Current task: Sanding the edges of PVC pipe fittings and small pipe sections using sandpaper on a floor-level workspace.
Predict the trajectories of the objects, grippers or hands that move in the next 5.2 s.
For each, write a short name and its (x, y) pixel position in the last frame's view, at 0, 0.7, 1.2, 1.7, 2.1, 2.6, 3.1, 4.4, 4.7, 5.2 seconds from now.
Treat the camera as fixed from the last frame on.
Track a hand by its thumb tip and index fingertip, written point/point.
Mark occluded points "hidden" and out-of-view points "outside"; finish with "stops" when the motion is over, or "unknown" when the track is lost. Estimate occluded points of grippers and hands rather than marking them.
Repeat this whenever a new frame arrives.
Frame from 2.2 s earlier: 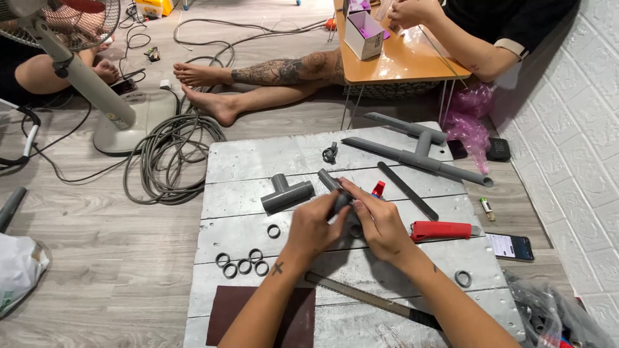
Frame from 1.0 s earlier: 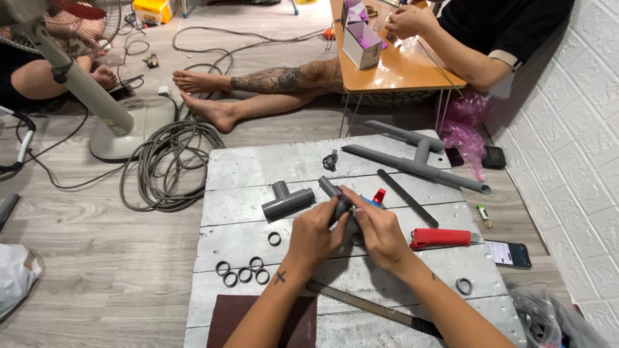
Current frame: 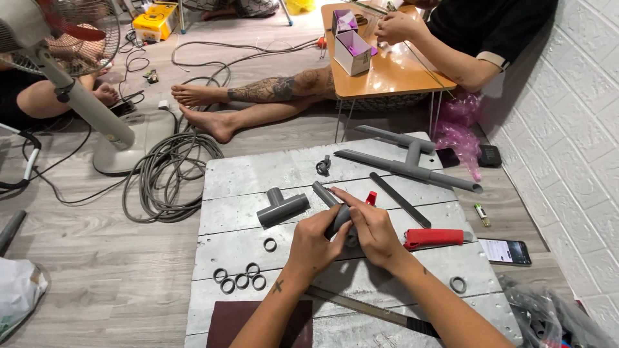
short gray PVC pipe section: (338, 220) (328, 211) (334, 218) (330, 214) (325, 224) (318, 239) (322, 225) (320, 224) stops
small folded piece of brown sandpaper: (337, 196) (336, 199) (335, 200) (338, 197) (350, 196) (354, 195) (353, 194) (351, 222) stops
left hand: (351, 222)/(343, 209) (338, 214)/(329, 198) (343, 221)/(335, 205) (343, 217)/(334, 200) (336, 227)/(334, 202) (328, 246)/(333, 218) (333, 230)/(333, 210) (330, 225)/(332, 205) (331, 228)/(334, 208) (329, 224)/(330, 205)
right hand: (354, 208)/(336, 192) (350, 213)/(334, 194) (345, 214)/(331, 196) (355, 208)/(338, 194) (364, 199)/(346, 185) (364, 202)/(351, 186) (365, 211)/(350, 190) (350, 220)/(339, 215) (351, 223)/(341, 222) (348, 220)/(339, 217)

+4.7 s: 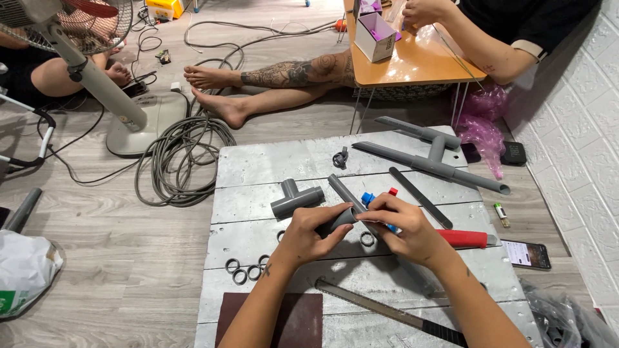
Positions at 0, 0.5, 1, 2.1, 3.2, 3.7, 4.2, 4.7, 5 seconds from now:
short gray PVC pipe section: (338, 221) (334, 218) (331, 209) (338, 216) stops
left hand: (347, 227)/(351, 206) (345, 222)/(347, 202) (343, 213)/(343, 190) (348, 220)/(349, 197) stops
right hand: (369, 222)/(358, 221) (365, 219)/(356, 216) (368, 224)/(353, 207) (360, 214)/(355, 210) (363, 211)/(360, 209) (359, 219)/(356, 218) stops

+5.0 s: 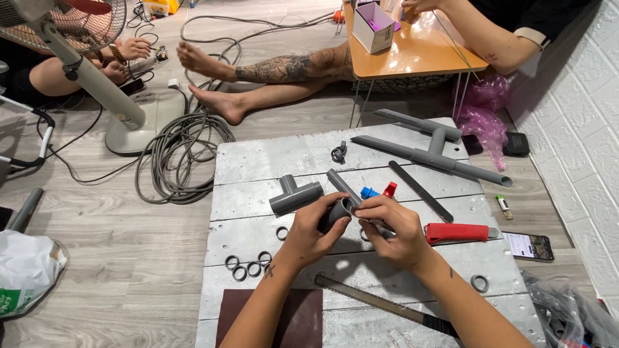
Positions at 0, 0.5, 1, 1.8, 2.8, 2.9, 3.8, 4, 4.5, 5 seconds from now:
short gray PVC pipe section: (335, 214) (336, 213) (339, 212) (340, 212) (344, 214) (344, 214) (344, 215) (344, 215) (340, 217) (335, 230)
small folded piece of brown sandpaper: (373, 221) (376, 216) (378, 212) (374, 217) (371, 212) (372, 214) (378, 209) (377, 211) (371, 207) (370, 211)
left hand: (347, 218)/(348, 195) (347, 218)/(349, 196) (347, 217)/(350, 195) (352, 219)/(353, 195) (355, 222)/(355, 194) (356, 223)/(356, 196) (353, 224)/(365, 200) (351, 216)/(362, 198) (350, 214)/(353, 199) (344, 213)/(353, 208)
right hand: (360, 216)/(356, 215) (363, 210)/(358, 208) (364, 209)/(358, 200) (364, 218)/(353, 204) (367, 207)/(355, 198) (365, 209)/(353, 200) (373, 209)/(361, 212) (374, 202)/(368, 225) (367, 206)/(350, 206) (369, 208)/(352, 209)

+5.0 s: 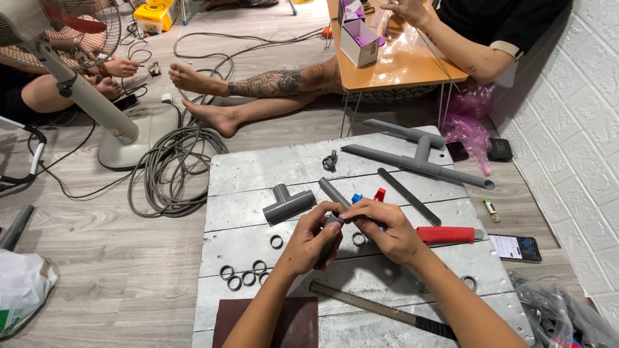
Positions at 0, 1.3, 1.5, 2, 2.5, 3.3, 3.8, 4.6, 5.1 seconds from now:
short gray PVC pipe section: (327, 238) (326, 241) (323, 240) (327, 232) (327, 232) (340, 225) (336, 216) (332, 222) (329, 219)
small folded piece of brown sandpaper: (360, 218) (366, 219) (371, 215) (369, 225) (367, 224) (361, 219) (357, 204) (354, 210) (346, 207)
left hand: (335, 221)/(344, 216) (329, 221)/(346, 215) (326, 220)/(343, 210) (328, 214)/(348, 216) (328, 214)/(350, 216) (347, 226)/(352, 215) (346, 218)/(340, 200) (344, 222)/(340, 206) (340, 216)/(337, 202)
right hand: (359, 216)/(342, 217) (362, 220)/(349, 225) (365, 215)/(350, 215) (357, 229)/(349, 213) (354, 224)/(344, 214) (357, 213)/(349, 206) (367, 210)/(351, 189) (359, 212)/(345, 200) (352, 223)/(338, 196)

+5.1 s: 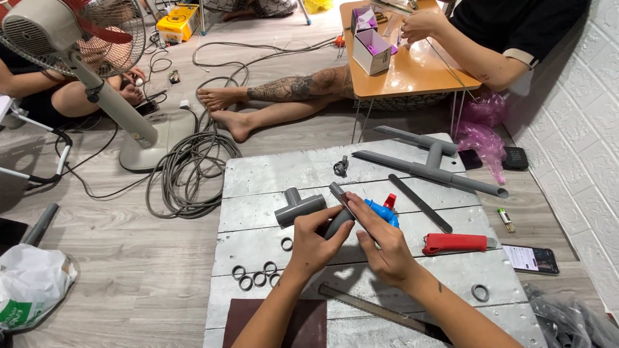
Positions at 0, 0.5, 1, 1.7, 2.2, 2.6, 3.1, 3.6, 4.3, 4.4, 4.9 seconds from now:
small folded piece of brown sandpaper: (354, 212) (352, 211) (349, 208) (350, 206) (349, 208) (359, 206) (354, 207) (357, 206) (363, 206) (367, 208) (373, 215)
left hand: (348, 221)/(345, 207) (350, 222)/(344, 206) (341, 214)/(338, 201) (360, 232)/(357, 218) (347, 220)/(343, 205) (361, 229)/(354, 215) (342, 214)/(345, 204) (342, 215)/(343, 205) (339, 212)/(347, 204) (338, 212)/(347, 205) (344, 217)/(352, 213)
right hand: (360, 227)/(346, 200) (359, 228)/(344, 202) (361, 227)/(344, 203) (364, 226)/(346, 203) (361, 227)/(344, 203) (371, 220)/(362, 186) (365, 217)/(347, 197) (369, 217)/(353, 195) (378, 215)/(360, 204) (385, 215)/(367, 208) (392, 216)/(377, 219)

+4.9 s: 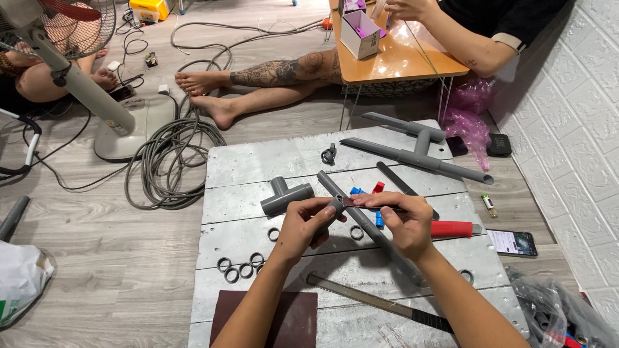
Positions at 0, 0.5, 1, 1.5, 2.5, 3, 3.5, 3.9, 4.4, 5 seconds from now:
short gray PVC pipe section: (329, 213) (329, 213) (327, 211) (330, 213) (329, 214) (333, 222) (335, 224) (331, 220) (336, 215) (325, 213)
small folded piece of brown sandpaper: (364, 205) (360, 206) (361, 206) (367, 206) (386, 219) (377, 253) (376, 254) (377, 228) (355, 194) (338, 200)
left hand: (334, 207)/(342, 202) (333, 207)/(342, 204) (332, 207)/(340, 202) (336, 210)/(342, 203) (340, 213)/(342, 201) (343, 225)/(347, 208) (345, 227)/(348, 210) (342, 222)/(344, 204) (344, 216)/(344, 202) (336, 211)/(333, 196)
right hand: (383, 206)/(367, 209) (381, 205)/(366, 209) (382, 206)/(366, 209) (382, 203)/(365, 207) (402, 196)/(394, 200) (361, 224)/(353, 217) (358, 222)/(356, 219) (373, 199)/(382, 203) (358, 202)/(350, 185) (344, 217)/(330, 190)

